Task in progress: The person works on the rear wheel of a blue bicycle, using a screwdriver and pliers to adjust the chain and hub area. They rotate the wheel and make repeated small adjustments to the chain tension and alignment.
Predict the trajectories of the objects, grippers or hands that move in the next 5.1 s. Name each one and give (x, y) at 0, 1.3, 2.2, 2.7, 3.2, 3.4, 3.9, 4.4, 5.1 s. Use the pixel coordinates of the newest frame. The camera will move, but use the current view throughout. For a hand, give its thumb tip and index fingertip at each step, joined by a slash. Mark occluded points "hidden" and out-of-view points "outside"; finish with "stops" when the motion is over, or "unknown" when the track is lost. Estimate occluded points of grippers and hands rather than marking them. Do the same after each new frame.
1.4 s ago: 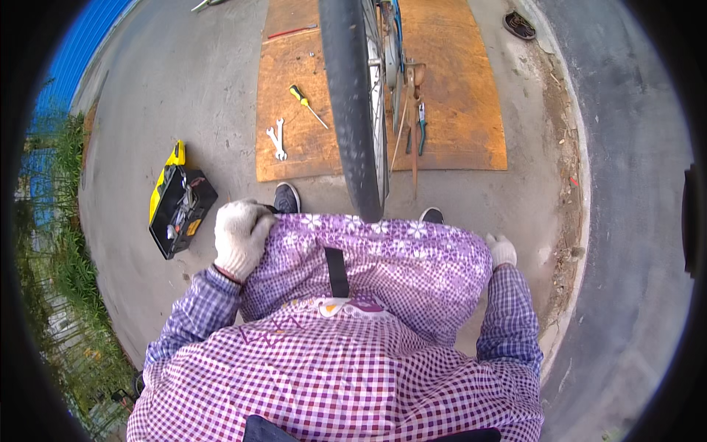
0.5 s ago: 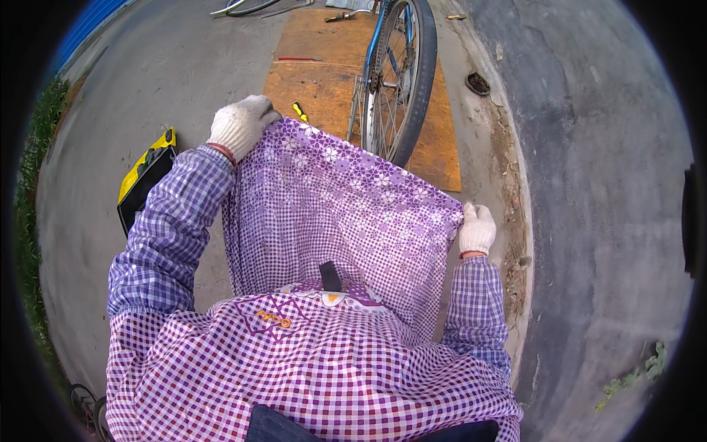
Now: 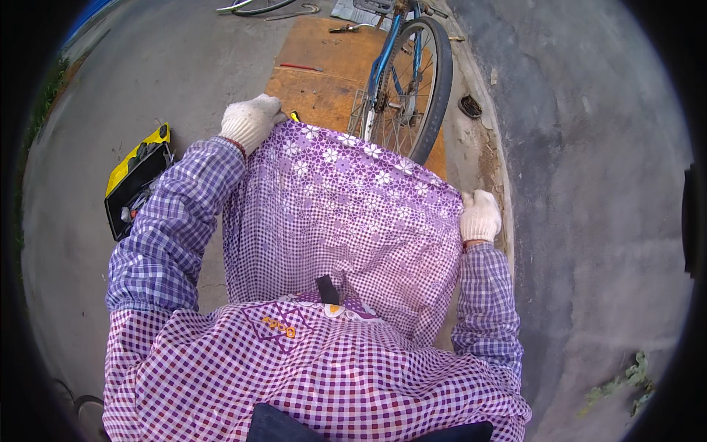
bicycle rear wheel: (402, 99) (263, 6) (247, 23) (246, 18) (269, 20) (275, 23) (277, 22) (282, 13) (270, 10)
left hand: (282, 116)/(271, 115) (188, 65)/(208, 65) (179, 63)/(190, 74) (174, 63)/(190, 67) (176, 70)/(197, 69) (178, 70)/(198, 67) (176, 68)/(197, 66) (171, 65)/(194, 61) (159, 65)/(181, 64)
right hand: (465, 194)/(474, 198) (84, 219)/(82, 124) (62, 308)/(117, 177) (71, 281)/(108, 179) (154, 262)/(172, 227) (176, 253)/(184, 224) (174, 256)/(186, 225) (180, 263)/(186, 238) (177, 257)/(182, 233)

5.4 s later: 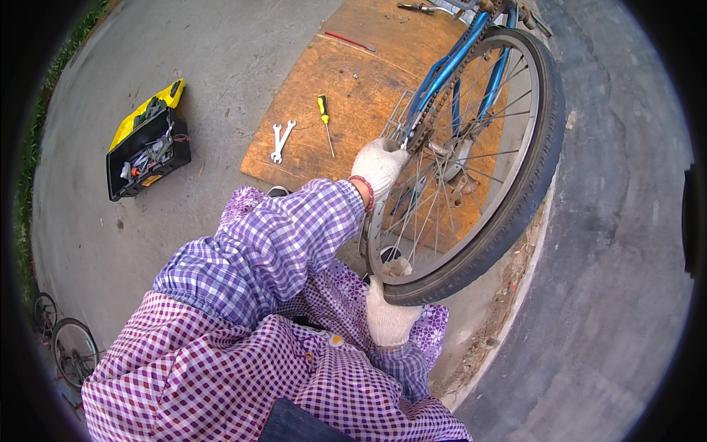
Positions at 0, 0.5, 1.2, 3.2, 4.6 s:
bicycle rear wheel: (453, 159) (454, 157) (454, 156) (435, 148) (432, 161)
left hand: (404, 154)/(399, 154) (405, 153)/(399, 152) (405, 151)/(400, 150) (377, 138)/(365, 138) (363, 148)/(367, 126)
right hand: (376, 278)/(397, 266) (374, 280)/(401, 266) (377, 278)/(397, 264) (358, 269)/(369, 259) (344, 271)/(354, 262)

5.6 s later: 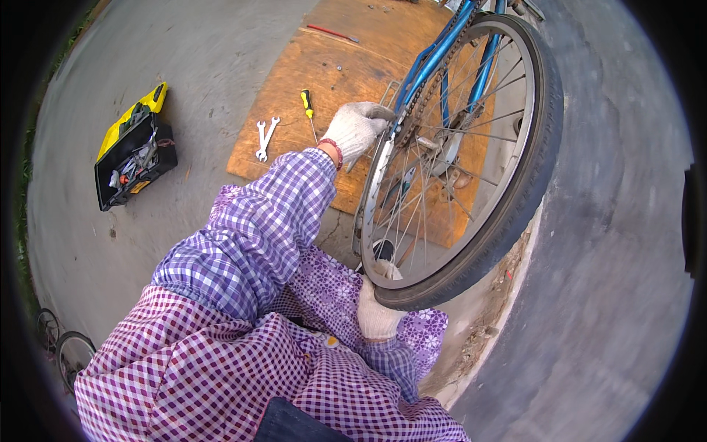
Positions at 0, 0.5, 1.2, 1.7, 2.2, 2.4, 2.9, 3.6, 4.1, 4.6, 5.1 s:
bicycle rear wheel: (447, 154) (460, 164) (449, 169) (483, 190) stops
left hand: (383, 124)/(390, 118) (402, 136)/(403, 132) (387, 126)/(381, 119) (385, 78)/(380, 76) (406, 55)/(395, 44) (413, 67)/(402, 56) (448, 99)/(441, 97) (436, 194)/(437, 185) (431, 211)/(434, 191) (439, 216)/(431, 189) (441, 195)/(434, 164)
right hand: (370, 275)/(379, 267) (372, 293)/(383, 282) (362, 306)/(374, 283) (501, 212)/(473, 198) (511, 215)/(478, 192) (511, 214)/(488, 193) (513, 224)/(522, 202) (502, 230)/(497, 219) (495, 235)/(493, 223) (494, 232)/(492, 219) (508, 217)/(504, 204)

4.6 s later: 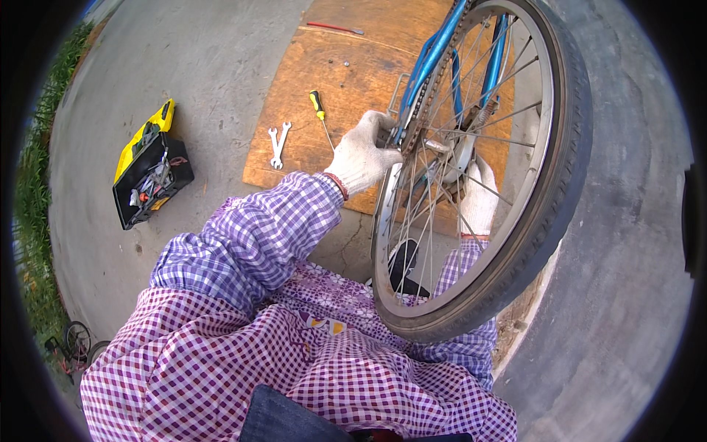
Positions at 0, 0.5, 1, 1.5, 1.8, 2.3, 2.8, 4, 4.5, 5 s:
left hand: (400, 152)/(387, 127) (386, 123)/(375, 96) (393, 129)/(383, 94) (388, 114)/(391, 102) (366, 114)/(373, 106) (415, 128)/(419, 117) (440, 149)/(444, 140) (447, 132)/(446, 119) (455, 127)/(456, 116) (459, 138)/(460, 125)
right hand: (477, 162)/(474, 151) (485, 137)/(480, 128) (493, 143)/(489, 133) (508, 182)/(501, 175) (421, 266)/(425, 232) (420, 140)/(413, 136) (448, 159)/(437, 157) (453, 138)/(444, 135) (456, 145)/(454, 140) (453, 154)/(464, 146)

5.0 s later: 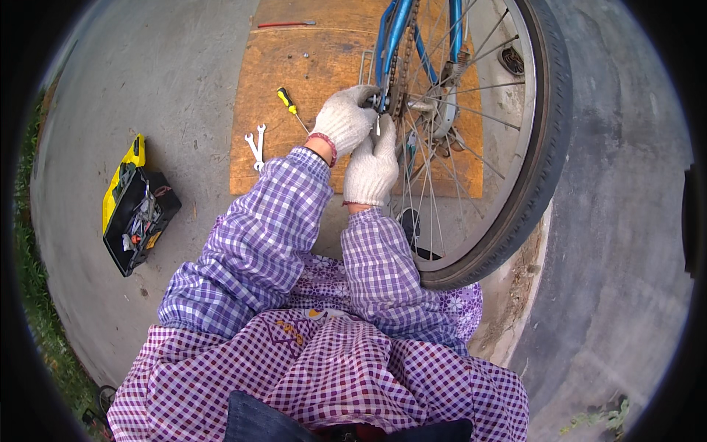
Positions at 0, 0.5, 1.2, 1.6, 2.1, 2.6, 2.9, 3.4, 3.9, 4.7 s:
yellow and black screwdriver: (295, 113) (295, 113) (295, 113) (291, 99) (310, 108) (373, 166) (381, 165) (368, 151) stops
left hand: (370, 112)/(375, 93) (363, 118)/(368, 99) (281, 110)/(285, 104) (285, 98)/(286, 94) (300, 116)/(297, 113) (379, 172)/(375, 170) (360, 152)/(357, 149) (350, 133)/(344, 126) stops
right hand: (366, 135)/(383, 119) (354, 137)/(377, 118) (312, 197)/(319, 184) (318, 160)/(320, 157) (340, 154)/(340, 150) (374, 179)/(384, 168) (390, 174)/(394, 166) (380, 154)/(380, 149) (377, 153)/(379, 150) (378, 152)/(378, 144)

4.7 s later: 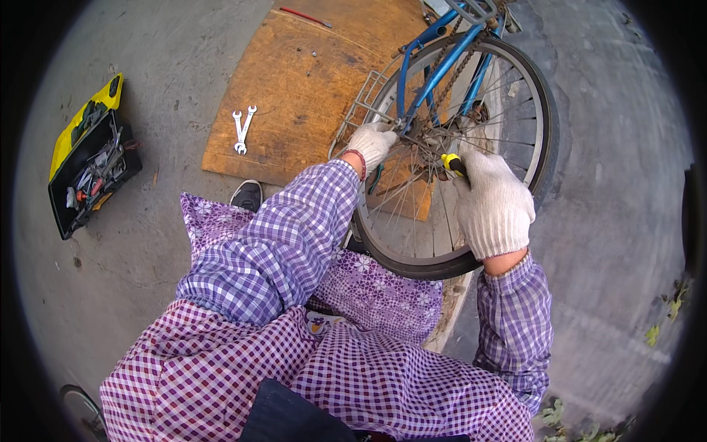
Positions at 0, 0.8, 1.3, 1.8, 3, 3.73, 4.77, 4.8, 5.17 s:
yellow and black screwdriver: (445, 159) (443, 164) (444, 168) (446, 215) (338, 245) hidden (337, 134) stops
left hand: (392, 135)/(386, 129) (398, 138)/(386, 131) (399, 138)/(393, 140) (398, 134)/(398, 139) (408, 132)/(407, 136) (407, 126)/(408, 130) (406, 136)/(411, 131) (407, 135)/(412, 129) (438, 146)/(438, 144)
right hand: (463, 181)/(467, 164) (462, 187)/(467, 168) (459, 195)/(467, 176) (468, 248)/(479, 222) (343, 245)/(344, 238) (326, 206)/(321, 199) (428, 339)/(414, 314) (469, 354)/(455, 325) (490, 230)/(486, 226)

